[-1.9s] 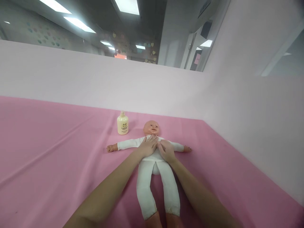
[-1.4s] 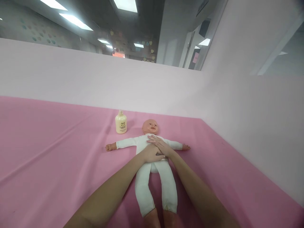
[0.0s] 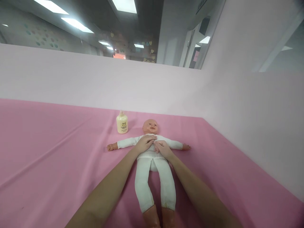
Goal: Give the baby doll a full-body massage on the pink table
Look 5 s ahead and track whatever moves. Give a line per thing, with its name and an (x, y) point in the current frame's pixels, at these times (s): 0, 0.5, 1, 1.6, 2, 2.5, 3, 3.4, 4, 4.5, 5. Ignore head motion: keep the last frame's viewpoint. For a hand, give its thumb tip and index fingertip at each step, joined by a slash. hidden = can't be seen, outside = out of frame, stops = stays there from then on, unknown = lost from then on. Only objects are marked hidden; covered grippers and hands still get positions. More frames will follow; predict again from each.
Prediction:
left hand: (154, 140)/(158, 139) (158, 155)/(160, 158) (155, 141)/(156, 148) (152, 140)/(158, 137) (152, 140)/(157, 139) (158, 151)/(160, 153) (157, 154)/(156, 157) (150, 139)/(153, 137) (137, 136)/(136, 137) stops
right hand: (154, 142)/(157, 151) (155, 143)/(148, 141) (154, 140)/(152, 136) (147, 153)/(142, 146) (150, 147)/(151, 155) (159, 139)/(155, 134) (153, 140)/(146, 141) (155, 140)/(153, 135) (168, 139)/(168, 142) stops

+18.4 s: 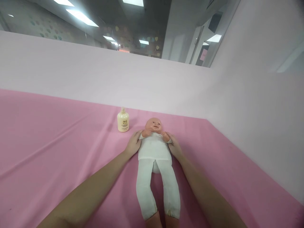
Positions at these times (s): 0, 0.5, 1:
right hand: (169, 143)/(167, 132) (177, 140)/(186, 131) (169, 141)/(168, 131)

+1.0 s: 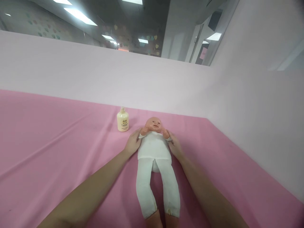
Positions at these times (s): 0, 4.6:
left hand: (141, 137)/(144, 129) (136, 134)/(135, 124)
right hand: (169, 140)/(168, 130) (172, 138)/(175, 128)

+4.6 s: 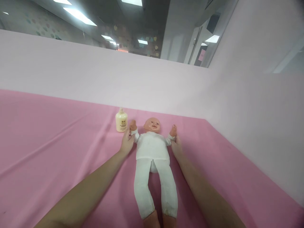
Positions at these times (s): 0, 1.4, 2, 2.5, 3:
left hand: (135, 135)/(134, 125) (136, 135)/(132, 126) (140, 140)/(144, 131) (127, 134)/(122, 129) (127, 130)/(124, 126)
right hand: (170, 139)/(173, 128) (173, 139)/(178, 129) (167, 140)/(165, 133) (178, 140)/(184, 132) (174, 139)/(180, 130)

